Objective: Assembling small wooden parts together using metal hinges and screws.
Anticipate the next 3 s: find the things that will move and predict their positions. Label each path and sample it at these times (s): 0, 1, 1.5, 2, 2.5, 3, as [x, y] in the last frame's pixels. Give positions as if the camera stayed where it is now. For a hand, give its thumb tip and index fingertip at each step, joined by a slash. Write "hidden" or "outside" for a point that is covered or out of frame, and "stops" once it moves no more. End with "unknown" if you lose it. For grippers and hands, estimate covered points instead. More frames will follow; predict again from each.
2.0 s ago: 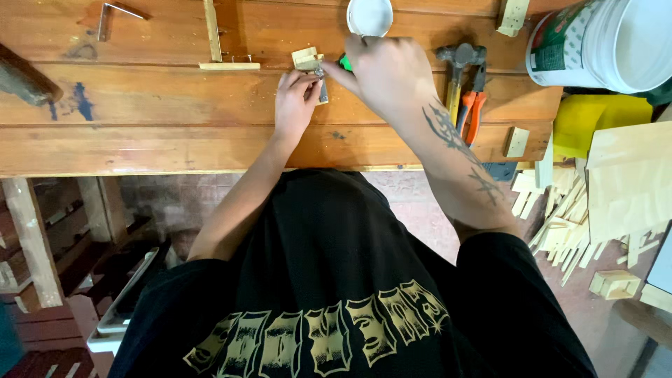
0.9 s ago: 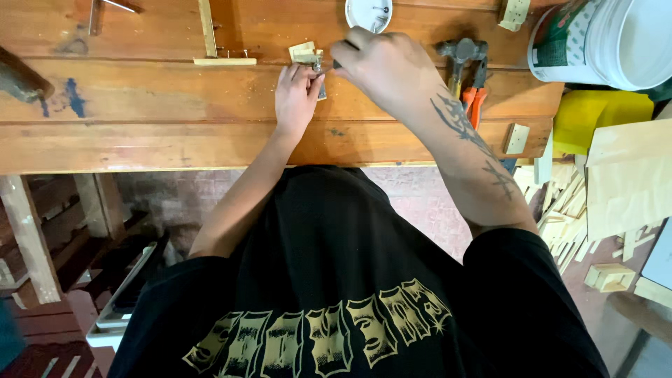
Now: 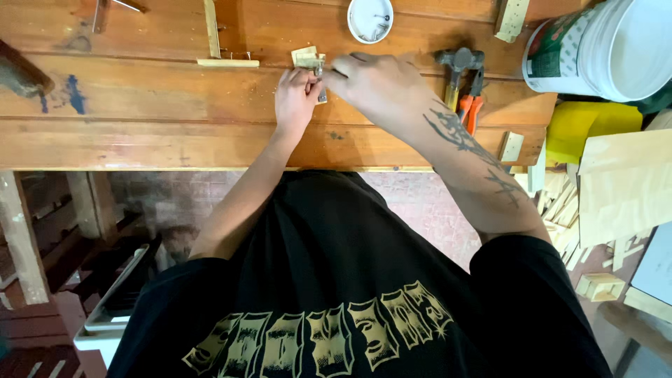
screwdriver with green and black handle: hidden hidden hidden [348, 77] [395, 101] hidden
left hand: [320, 81]/[312, 89] [322, 81]/[314, 91] [318, 86]/[313, 92] [325, 79]/[310, 91] [317, 103]/[308, 90] [321, 106]/[293, 75]
right hand: [364, 85]/[340, 77] [355, 72]/[350, 80] [350, 87]/[345, 96] [358, 65]/[376, 74] [387, 115]/[398, 106] [332, 75]/[315, 56]

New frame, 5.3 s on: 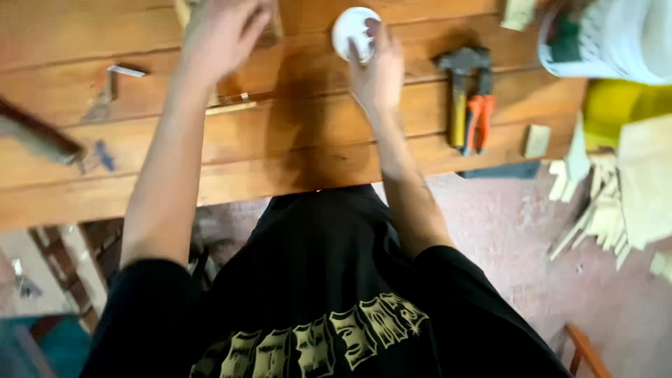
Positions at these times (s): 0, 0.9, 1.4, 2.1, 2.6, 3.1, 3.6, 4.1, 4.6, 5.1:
drilled wooden block: hidden [312, 117] [297, 124] [301, 121] [304, 119] [304, 119] [301, 106] stops
L-shaped metal bracket: [118, 72] [118, 72] [118, 72] [115, 78] [312, 134] [305, 129] [299, 118] stops
right hand: [354, 39]/[367, 23] [327, 131]/[318, 103] [282, 133]/[272, 113] [162, 70]/[156, 73] [321, 138]/[321, 132] [317, 132]/[316, 124] [316, 122]/[316, 116] [314, 121]/[316, 116] [324, 97]/[324, 92] [363, 37]/[361, 38]

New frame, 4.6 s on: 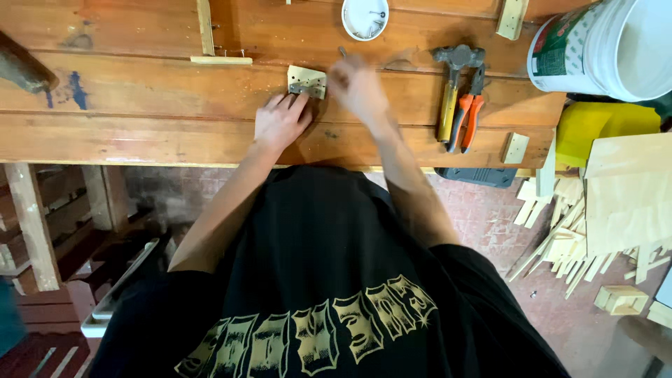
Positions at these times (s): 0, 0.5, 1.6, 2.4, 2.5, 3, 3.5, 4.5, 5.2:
screwdriver with green and black handle: [363, 95] [363, 95] [363, 95] [363, 95] [363, 95] [363, 95] [366, 99] [329, 88] [315, 84]
left hand: [305, 103]/[306, 94] [303, 104]/[307, 93] [303, 105]/[304, 97] [305, 107]/[306, 97] [306, 107]/[305, 100] [310, 103]/[314, 87] [316, 98]/[317, 95] [310, 90]/[312, 89] [311, 91]/[313, 88]
right hand: [332, 76]/[334, 72] [377, 27]/[375, 28] [336, 71]/[338, 71] [320, 93]/[318, 93] [320, 92]/[319, 94] [321, 91]/[324, 98] [366, 126]/[375, 104] [340, 84]/[346, 76] [303, 75]/[342, 72]

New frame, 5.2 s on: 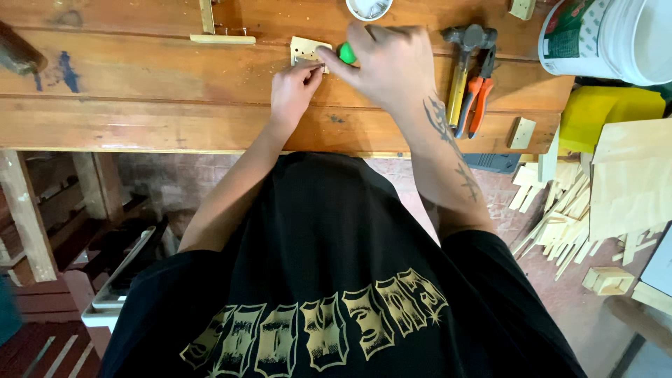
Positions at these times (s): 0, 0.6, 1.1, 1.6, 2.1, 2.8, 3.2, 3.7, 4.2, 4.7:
screwdriver with green and black handle: [342, 56] [354, 41] [344, 46] [350, 55] [355, 63] [350, 65] [348, 66] [354, 50] hidden hidden
right hand: [320, 49]/[362, 46] [329, 49]/[365, 27] [343, 50]/[359, 38] [353, 57]/[355, 51] [350, 67]/[360, 49] [344, 66]/[363, 51] [330, 64]/[367, 59] [334, 38]/[386, 54] [349, 53]/[361, 58] [357, 62]/[348, 63]

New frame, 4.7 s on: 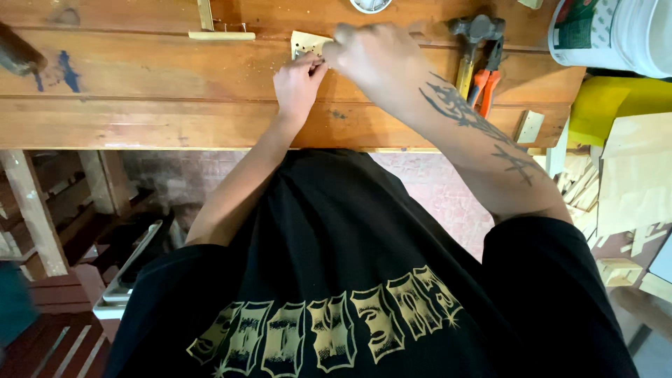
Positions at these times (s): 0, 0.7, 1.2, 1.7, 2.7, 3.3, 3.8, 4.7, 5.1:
screwdriver with green and black handle: hidden hidden hidden hidden [401, 58] [377, 65] stops
left hand: [325, 61]/[319, 69] [328, 61]/[322, 66] [326, 60]/[319, 72] [327, 59]/[318, 72] [330, 63]/[321, 70] [318, 86]/[293, 62] [319, 84]/[288, 41] [293, 53]/[292, 41] [289, 49]/[290, 43]
right hand: [358, 57]/[348, 59] [368, 43]/[356, 58] [366, 58]/[359, 58] [367, 55]/[359, 68] [408, 54]/[414, 56] [381, 26]/[383, 28] [370, 12]/[379, 8] [385, 6]/outside [371, 2]/[371, 6]

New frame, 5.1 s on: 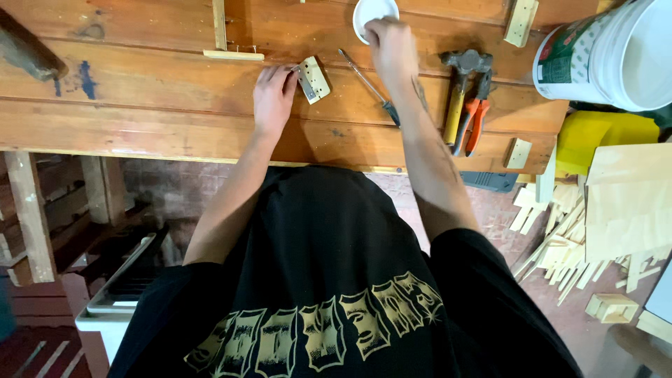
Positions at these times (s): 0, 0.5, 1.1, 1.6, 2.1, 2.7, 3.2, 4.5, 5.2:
screwdriver with green and black handle: [373, 90] [373, 90] [373, 90] [373, 90] [385, 94] [323, 70] [317, 68] hidden hidden
left hand: [294, 74]/[295, 69] [294, 75]/[295, 70] [295, 83]/[292, 79] [299, 82]/[301, 80] [302, 82]/[300, 79] [301, 80]/[301, 78] [301, 80]/[301, 78] [300, 87]/[304, 83] [299, 86]/[300, 84]
right hand: [370, 38]/[371, 41] [309, 81]/[302, 79] [307, 81]/[305, 83] [309, 80]/[313, 83] [395, 114]/[405, 94] [323, 69]/[331, 51] [315, 67]/[328, 42] [277, 83]/[322, 80] [307, 93]/[308, 80]

